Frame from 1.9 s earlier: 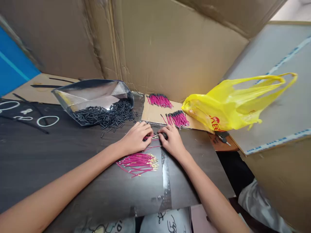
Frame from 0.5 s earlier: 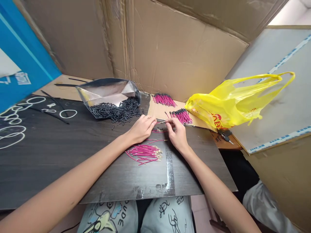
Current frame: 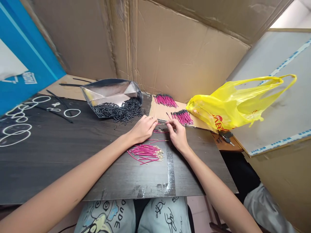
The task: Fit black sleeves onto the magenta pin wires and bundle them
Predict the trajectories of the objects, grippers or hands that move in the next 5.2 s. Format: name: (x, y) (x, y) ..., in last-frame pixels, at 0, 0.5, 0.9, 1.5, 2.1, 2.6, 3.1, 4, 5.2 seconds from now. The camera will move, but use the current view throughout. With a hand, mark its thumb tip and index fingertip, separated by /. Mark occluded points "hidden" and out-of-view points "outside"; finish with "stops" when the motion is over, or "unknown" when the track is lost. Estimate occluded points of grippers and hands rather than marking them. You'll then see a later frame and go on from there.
small bunch of magenta pin wires: (158, 122) (159, 123) (159, 123) (159, 124) (159, 124) (160, 125) (161, 126) (160, 126) (155, 127)
right hand: (169, 125)/(166, 125) (166, 126)/(164, 127) (167, 126)/(164, 125) (165, 126)/(165, 123) (165, 126)/(166, 122) (163, 128)/(165, 123) (163, 129)/(163, 125) (167, 125)/(164, 125) (163, 131)/(161, 132)

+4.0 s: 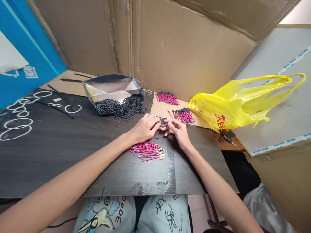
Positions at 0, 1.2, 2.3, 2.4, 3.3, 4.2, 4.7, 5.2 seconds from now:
right hand: (169, 123)/(165, 122) (164, 129)/(162, 130) (165, 130)/(164, 132) (166, 130)/(164, 131) (163, 131)/(163, 132) (163, 131)/(162, 131) (164, 128)/(164, 130) (167, 127)/(166, 129)

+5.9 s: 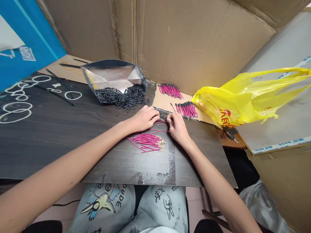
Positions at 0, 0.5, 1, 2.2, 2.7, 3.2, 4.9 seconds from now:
small bunch of magenta pin wires: (160, 120) (161, 120) (161, 117) (164, 119) (163, 116) (162, 120) (177, 95)
left hand: (160, 117)/(157, 120) (160, 117)/(158, 120) (161, 115)/(159, 119) (166, 116)/(162, 122) (168, 112)/(166, 119) (167, 114)/(167, 118) (150, 114)/(155, 113)
right hand: (170, 120)/(168, 122) (166, 119)/(166, 122) (167, 118)/(165, 120) (170, 114)/(167, 120) (161, 119)/(160, 119) (162, 119)/(163, 124) (177, 92)/(181, 92)

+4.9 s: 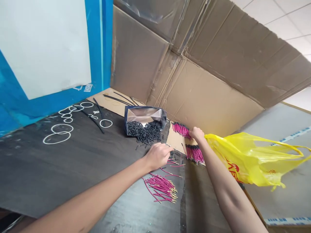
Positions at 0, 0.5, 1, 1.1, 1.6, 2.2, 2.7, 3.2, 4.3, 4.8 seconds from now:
small bunch of magenta pin wires: (171, 162) (171, 162) (171, 159) (171, 160) (173, 161) (174, 161) (174, 161) (177, 163) (176, 163) (179, 159)
left hand: (168, 153)/(173, 152) (167, 153)/(168, 155) (170, 157)/(167, 158) (171, 157)/(168, 159) (172, 159)/(169, 161) (163, 158)/(167, 160) (168, 158)/(169, 162) (178, 163)/(175, 166) (178, 161)/(174, 163) (178, 159)/(175, 162)
right hand: (189, 132)/(192, 132) (186, 156)/(181, 155) (186, 163)/(184, 164) (186, 163)/(184, 164) (184, 163)/(183, 163) (183, 166)/(179, 164) (184, 162)/(180, 161) (180, 165)/(178, 165) (181, 164)/(180, 167) (187, 162)/(184, 158)

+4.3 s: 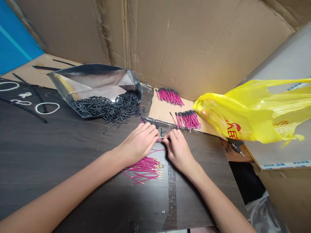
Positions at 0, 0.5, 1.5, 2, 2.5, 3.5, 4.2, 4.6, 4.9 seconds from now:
small bunch of magenta pin wires: (159, 139) (161, 135) (160, 139) (159, 140) (159, 141) (156, 131) (158, 137) (158, 138) (159, 141)
left hand: (159, 138)/(156, 140) (158, 136)/(156, 139) (163, 140)/(164, 145) (164, 141)/(162, 147) (163, 143)/(161, 149) (157, 131)/(158, 136) (160, 138)/(159, 143) (160, 139)/(158, 145) (161, 141)/(159, 147)
right hand: (166, 140)/(165, 143) (170, 137)/(167, 132) (168, 137)/(166, 138) (167, 139)/(167, 141) (169, 140)/(165, 142) (175, 137)/(173, 138) (170, 139)/(169, 137) (169, 140)/(169, 137) (164, 144)/(168, 136)

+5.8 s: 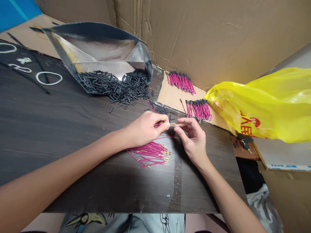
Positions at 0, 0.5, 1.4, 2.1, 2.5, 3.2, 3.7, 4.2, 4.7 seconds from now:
small bunch of magenta pin wires: (167, 124) (157, 106) (160, 112) (160, 114) (160, 115) (162, 120) (162, 120) (161, 119) (164, 125)
short black sleeve: hidden hidden hidden hidden hidden hidden (169, 131) (169, 130) (175, 126)
left hand: (170, 127)/(163, 133) (162, 104)/(159, 114) (163, 113)/(160, 120) (163, 114)/(159, 122) (163, 117)/(158, 124) (165, 121)/(160, 128) (165, 121)/(159, 128) (164, 120)/(159, 127) (166, 126)/(160, 132)
right hand: (176, 129)/(178, 122) (157, 144)/(150, 137) (161, 140)/(156, 135) (161, 142)/(156, 136) (170, 134)/(164, 129) (174, 127)/(171, 131) (169, 134)/(168, 135) (173, 136)/(170, 137) (180, 128)/(179, 131)

